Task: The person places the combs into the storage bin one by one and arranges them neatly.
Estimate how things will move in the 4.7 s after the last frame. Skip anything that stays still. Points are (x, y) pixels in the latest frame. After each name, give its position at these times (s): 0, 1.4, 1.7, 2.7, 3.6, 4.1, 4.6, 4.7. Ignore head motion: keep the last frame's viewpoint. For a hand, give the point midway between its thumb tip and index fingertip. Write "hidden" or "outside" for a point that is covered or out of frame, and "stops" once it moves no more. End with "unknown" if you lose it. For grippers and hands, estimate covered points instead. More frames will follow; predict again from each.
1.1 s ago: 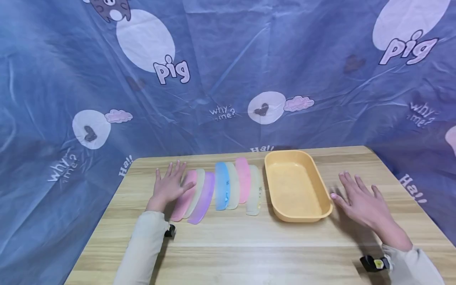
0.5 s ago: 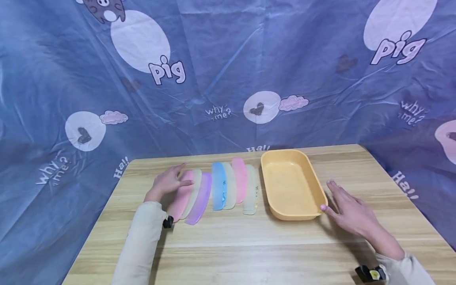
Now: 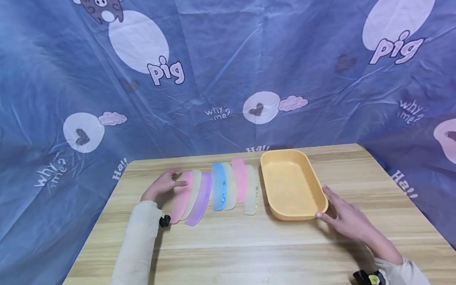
pink plastic comb: (182, 198) (181, 199) (182, 198) (185, 201) (184, 198) (189, 191) (203, 181) (206, 179)
left hand: (186, 176) (188, 179) (189, 179) (187, 181) (186, 176) (187, 167) (197, 156) (199, 153)

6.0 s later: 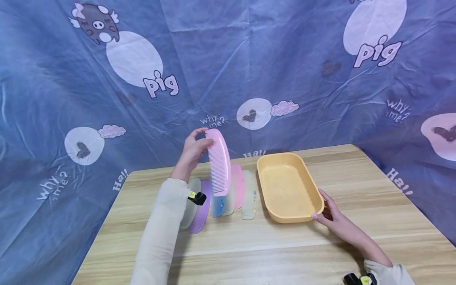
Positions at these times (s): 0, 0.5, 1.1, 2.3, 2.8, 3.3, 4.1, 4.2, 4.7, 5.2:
pink plastic comb: (219, 162) (237, 156) (259, 162) (274, 179) (273, 183) (273, 184) (274, 187) (274, 188) (279, 193) (279, 193)
left hand: (214, 136) (230, 130) (253, 137) (269, 156) (269, 159) (271, 161) (269, 166) (270, 166) (268, 164) (258, 162)

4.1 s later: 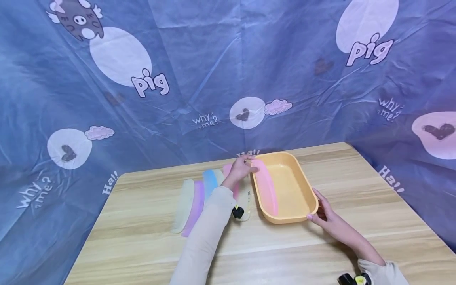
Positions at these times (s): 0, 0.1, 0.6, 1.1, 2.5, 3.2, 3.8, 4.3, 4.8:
left hand: (262, 165) (263, 165) (261, 163) (251, 162) (214, 164) (200, 171) (191, 179) (188, 181) (189, 184)

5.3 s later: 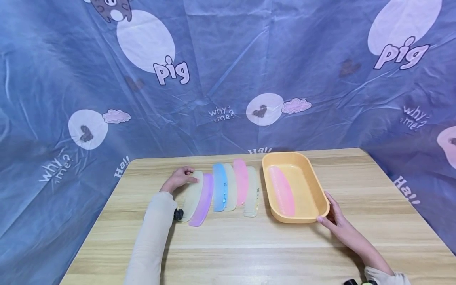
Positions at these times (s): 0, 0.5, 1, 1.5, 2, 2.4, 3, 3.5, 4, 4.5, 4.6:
cream plastic comb: (193, 196) (193, 198) (193, 198) (194, 199) (195, 199) (195, 200) (199, 194) (204, 186) (209, 178) (216, 174) (219, 173)
left hand: (200, 176) (199, 176) (199, 179) (198, 179) (199, 178) (200, 177) (204, 168) (209, 160) (214, 152) (222, 147) (224, 147)

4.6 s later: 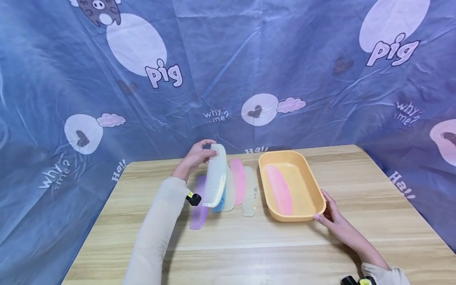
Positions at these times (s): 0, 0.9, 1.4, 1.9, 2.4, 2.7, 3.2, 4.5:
cream plastic comb: (216, 176) (243, 172) (263, 169) (276, 171) (291, 173) (296, 176) (300, 179) (302, 182)
left hand: (220, 149) (243, 144) (258, 142) (270, 144) (286, 146) (290, 148) (293, 153) (297, 160)

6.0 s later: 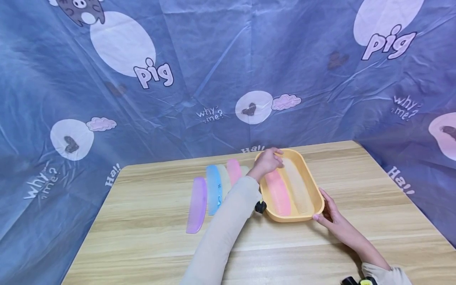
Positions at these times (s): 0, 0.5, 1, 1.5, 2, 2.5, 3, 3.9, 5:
left hand: (290, 160) (289, 161) (292, 164) (293, 173) (294, 184) (293, 187) (294, 190) (286, 193) (283, 192)

